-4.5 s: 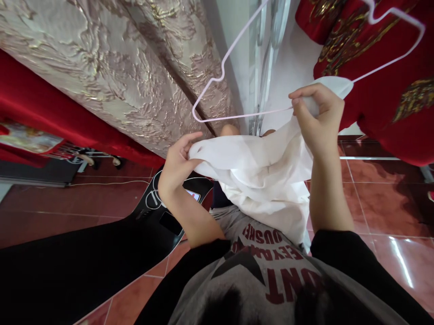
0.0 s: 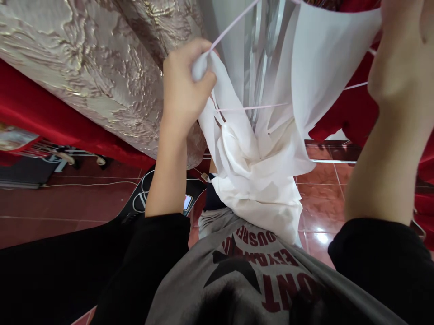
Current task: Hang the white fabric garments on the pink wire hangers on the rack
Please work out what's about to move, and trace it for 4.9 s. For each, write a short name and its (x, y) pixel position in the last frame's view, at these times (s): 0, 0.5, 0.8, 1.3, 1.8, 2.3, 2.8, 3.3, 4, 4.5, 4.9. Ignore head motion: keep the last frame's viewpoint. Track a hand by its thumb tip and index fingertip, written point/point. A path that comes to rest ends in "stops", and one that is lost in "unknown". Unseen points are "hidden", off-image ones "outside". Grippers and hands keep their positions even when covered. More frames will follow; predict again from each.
white fabric garment: (261, 158) (257, 159) (259, 160) (255, 160) (254, 165) (265, 164) (267, 162) (268, 163) (271, 163) (267, 172) (254, 173)
pink wire hanger: (285, 104) (271, 98) (263, 106) (262, 111) (256, 111) (241, 113) (245, 116) (250, 116) (249, 116) (270, 114) (269, 114)
left hand: (204, 84)/(224, 63) (209, 92)/(219, 39) (185, 79)/(171, 29) (180, 73)/(177, 46) (197, 119)/(193, 99) (227, 100)/(229, 104) (228, 105)/(230, 108) (230, 103)/(230, 108) (230, 102)/(230, 107) (243, 106)/(243, 110) (236, 129)/(230, 115)
right hand: outside (289, 90)/(279, 73) (249, 115)/(243, 107) (260, 112)/(254, 114) (253, 114)/(246, 113) (328, 102)/(355, 74) (295, 98)/(303, 108) (295, 94)/(299, 99) (403, 36)/(393, 11) (294, 98)/(290, 84) (268, 109)/(266, 111)

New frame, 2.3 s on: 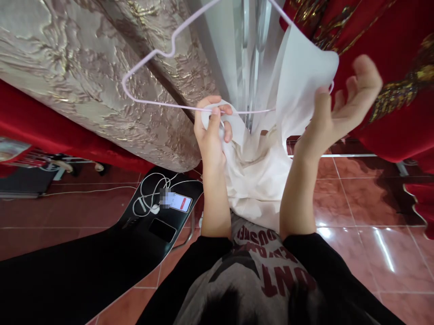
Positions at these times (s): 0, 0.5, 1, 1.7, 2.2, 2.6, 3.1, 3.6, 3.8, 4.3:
white fabric garment: (261, 162) (263, 160) (264, 161) (267, 161) (264, 170) (251, 172) (242, 166) (242, 165) (241, 165) (253, 162)
pink wire hanger: (234, 112) (238, 115) (243, 114) (242, 114) (263, 111) (263, 112) (272, 116) (273, 116) (275, 111) (258, 104)
left hand: (218, 98)/(221, 102) (220, 104)/(222, 107) (221, 101)/(222, 107) (222, 101)/(222, 106) (236, 104)/(236, 108) (229, 128)/(223, 114) (132, 112)/(116, 100) (198, 66)/(198, 42) (203, 64)/(217, 56) (185, 63)/(204, 54)
right hand: (322, 96)/(348, 65) (288, 94)/(297, 103) (287, 89)/(292, 95) (396, 24)/outside (286, 93)/(282, 79) (261, 106)/(259, 108) (267, 108)/(265, 107) (264, 111)/(261, 109) (268, 108)/(264, 107) (374, 40)/(347, 38)

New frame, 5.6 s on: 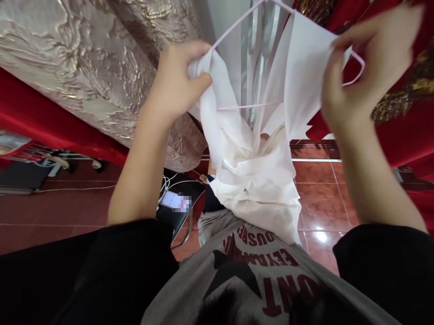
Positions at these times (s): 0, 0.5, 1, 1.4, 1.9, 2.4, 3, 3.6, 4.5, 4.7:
white fabric garment: (256, 158) (257, 158) (258, 159) (256, 158) (254, 162) (256, 160) (249, 165) (258, 161) (262, 164) (262, 164)
pink wire hanger: (268, 105) (260, 106) (263, 108) (263, 110) (263, 112) (261, 115) (270, 113) (252, 115) (261, 116) (263, 117)
left hand: (202, 80)/(219, 67) (203, 92)/(205, 83) (203, 65)/(202, 52) (225, 102)/(195, 85) (220, 101)/(221, 100) (202, 107)/(207, 113) (149, 103)/(146, 86) (208, 101)/(225, 119) (216, 101)/(229, 121) (214, 103)/(226, 120)
right hand: (312, 78)/(303, 71) (260, 113)/(253, 109) (259, 117)/(252, 111) (255, 120)/(251, 111) (253, 122)/(251, 115) (256, 117)/(255, 118) (261, 115)/(262, 117) (314, 117)/(340, 91) (302, 109)/(303, 106) (282, 95)/(287, 86)

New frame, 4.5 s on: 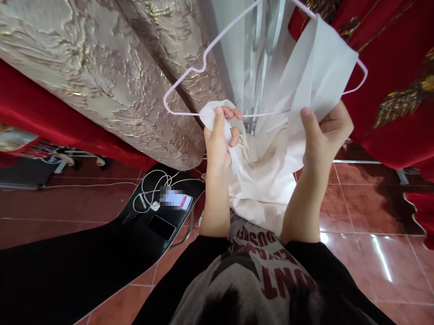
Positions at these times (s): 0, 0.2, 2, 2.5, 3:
white fabric garment: (264, 162) (264, 162) (256, 172) (248, 168) (255, 166)
pink wire hanger: (264, 114) (266, 115) (275, 115) (285, 114) (284, 111)
left hand: (219, 99)/(232, 119) (216, 100)/(229, 118) (227, 113)/(230, 117) (158, 83)/(169, 86) (227, 54)/(200, 92)
right hand: (306, 107)/(307, 104) (286, 92)/(291, 84) (275, 113)/(270, 112) (279, 113)/(279, 111) (278, 109)/(273, 112)

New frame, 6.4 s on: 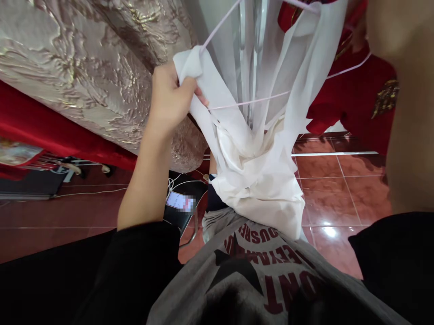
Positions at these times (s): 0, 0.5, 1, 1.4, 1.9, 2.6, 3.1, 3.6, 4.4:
white fabric garment: (259, 161) (258, 160) (257, 169) (256, 177) (267, 166) (266, 165) (266, 165) (272, 158) (256, 173)
pink wire hanger: (278, 96) (259, 101) (261, 107) (241, 110) (243, 113) (245, 114) (242, 114) (253, 113) (258, 110)
left hand: (196, 87)/(199, 93) (197, 98)/(203, 91) unknown

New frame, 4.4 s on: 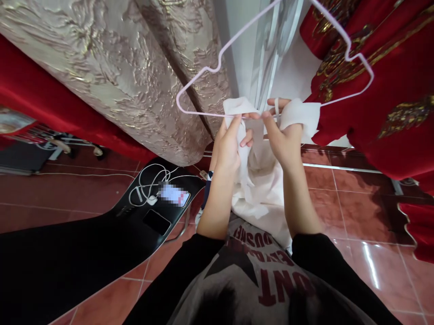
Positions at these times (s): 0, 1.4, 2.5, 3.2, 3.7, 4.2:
white fabric garment: (263, 176) (267, 164) (266, 158) (258, 158) (261, 164) (268, 163)
pink wire hanger: (275, 114) (299, 106) (293, 102) (286, 101) (259, 107) (263, 112)
left hand: (243, 111)/(247, 115) (229, 57)/(245, 55) (226, 84)/(243, 56) (185, 81)/(175, 77) (217, 89)/(220, 97) (228, 93)/(226, 103)
right hand: (265, 113)/(270, 104) (358, 93)/(349, 78) (369, 7)/(405, 34) (273, 112)/(263, 103) (262, 123)/(254, 105) (326, 97)/(361, 77)

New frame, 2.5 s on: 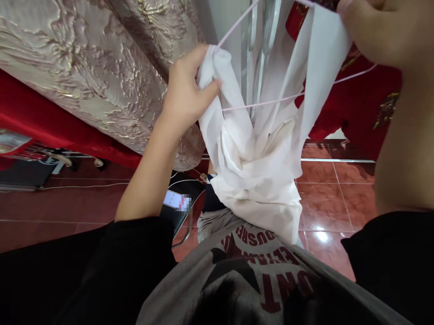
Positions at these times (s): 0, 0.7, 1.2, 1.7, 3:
pink wire hanger: (281, 99) (275, 99) (246, 107) (252, 112) (257, 112)
left hand: (213, 86)/(226, 58) (172, 86)/(160, 84) (203, 93)/(207, 101) (214, 96)/(214, 106) (217, 94)/(217, 115)
right hand: outside/(386, 22) (262, 111)/(253, 102) (251, 123)/(242, 105) (314, 92)/(349, 68) (410, 16)/(390, 13)

